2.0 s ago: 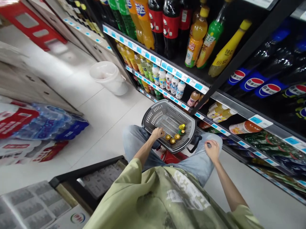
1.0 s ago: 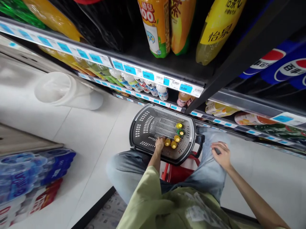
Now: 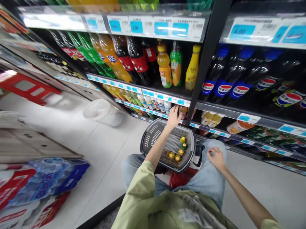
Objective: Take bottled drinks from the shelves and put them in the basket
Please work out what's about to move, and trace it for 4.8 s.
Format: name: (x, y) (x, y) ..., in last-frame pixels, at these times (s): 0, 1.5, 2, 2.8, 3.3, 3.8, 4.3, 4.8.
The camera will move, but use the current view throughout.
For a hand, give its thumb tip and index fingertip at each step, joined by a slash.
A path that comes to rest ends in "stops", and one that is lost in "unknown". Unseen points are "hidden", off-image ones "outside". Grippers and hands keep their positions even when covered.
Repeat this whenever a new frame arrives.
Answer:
pink-label peach drink bottle: (182, 112) (180, 163) (173, 173) (180, 165) (189, 168) (188, 167) (186, 162) (193, 161)
left hand: (180, 113)/(179, 105) (180, 161)/(177, 160) (180, 157)/(175, 161) (175, 154)/(178, 141) (182, 159)/(186, 151) (181, 146)/(184, 144) (183, 144)/(183, 142) (186, 149)/(183, 150)

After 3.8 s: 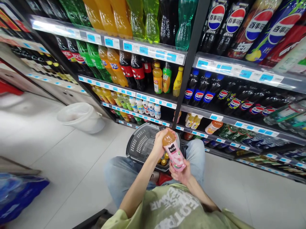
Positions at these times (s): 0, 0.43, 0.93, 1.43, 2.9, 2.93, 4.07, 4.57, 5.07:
pink-label peach drink bottle: (174, 151) (172, 149) (177, 148) (171, 149) (162, 149) (161, 149) (147, 156) stops
left hand: (169, 129)/(171, 132) (170, 129)/(170, 131) (172, 132)/(171, 136) (170, 132)/(170, 135) (159, 140)/(156, 143) (159, 140)/(156, 142) (148, 156)/(147, 155) (150, 156)/(149, 155) (151, 155)/(149, 154)
right hand: (183, 159)/(170, 165) (168, 163)/(172, 156) (181, 155)/(187, 148) (171, 165)/(174, 157) (179, 152)/(178, 153) (182, 151)/(181, 151) (197, 149)/(198, 150) stops

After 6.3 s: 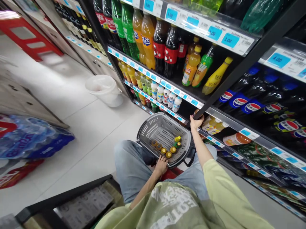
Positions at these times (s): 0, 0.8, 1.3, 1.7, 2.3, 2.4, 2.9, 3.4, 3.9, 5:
pink-label peach drink bottle: (197, 114) (191, 114) (191, 114) (191, 114) (190, 115) (190, 115) (189, 113) stops
white bottle with blue label: (177, 104) (177, 104) (177, 104) (177, 104) (177, 104) (177, 104) (177, 104) (177, 104) (178, 106) (176, 111)
left hand: (167, 167)/(168, 162) (166, 167)/(168, 163) (166, 166)/(168, 162) (131, 143)/(130, 140) (133, 139)/(132, 139) (132, 139)/(132, 139) (132, 140)/(132, 140) (132, 140)/(132, 140) stops
right hand: (191, 115)/(203, 115) (188, 115)/(195, 114) (188, 117)/(195, 115) (190, 130)/(192, 130) (189, 112)/(187, 108) (189, 112)/(189, 110) (190, 112)/(189, 109) (180, 105)/(181, 95) (178, 102)/(179, 99) (174, 113)/(175, 110)

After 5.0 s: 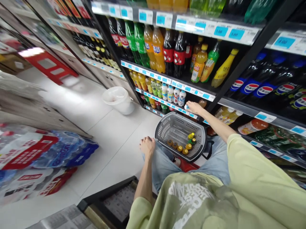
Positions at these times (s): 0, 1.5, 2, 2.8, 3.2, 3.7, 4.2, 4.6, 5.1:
white bottle with blue label: (188, 107) (196, 153) (195, 152) (196, 137) (188, 131) (168, 133) (166, 136) (164, 139) (164, 139)
left hand: (151, 139)/(151, 139) (202, 169)/(199, 165) (200, 167)/(193, 157) (163, 144)/(163, 140) (151, 134)/(150, 133) (148, 136)/(150, 138) (147, 136)/(148, 139) (146, 136)/(147, 138) (149, 132)/(151, 135)
right hand: (186, 109)/(187, 106) (189, 137)/(196, 138) (196, 142)/(196, 139) (200, 138)/(199, 136) (190, 131)/(190, 130) (169, 135)/(167, 134) unknown

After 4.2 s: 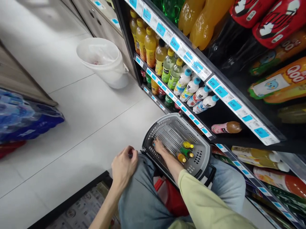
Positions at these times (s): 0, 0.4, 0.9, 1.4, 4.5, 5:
white bottle with red strawberry label: (198, 97) (198, 97) (195, 97) (194, 98) (207, 222) outside
left hand: (133, 150)/(134, 154) (132, 149)/(133, 152) (139, 146)/(140, 148) (139, 147)/(140, 148) outside unknown

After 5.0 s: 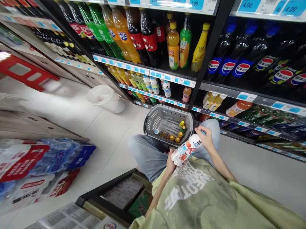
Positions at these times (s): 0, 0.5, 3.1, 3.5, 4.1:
white bottle with red strawberry label: (187, 149) (185, 147) (137, 154) (148, 150) (167, 143)
right hand: (195, 128)/(199, 135) (194, 128)/(198, 134) (169, 90)/(172, 83) (165, 107)/(166, 107) (171, 136)/(170, 132)

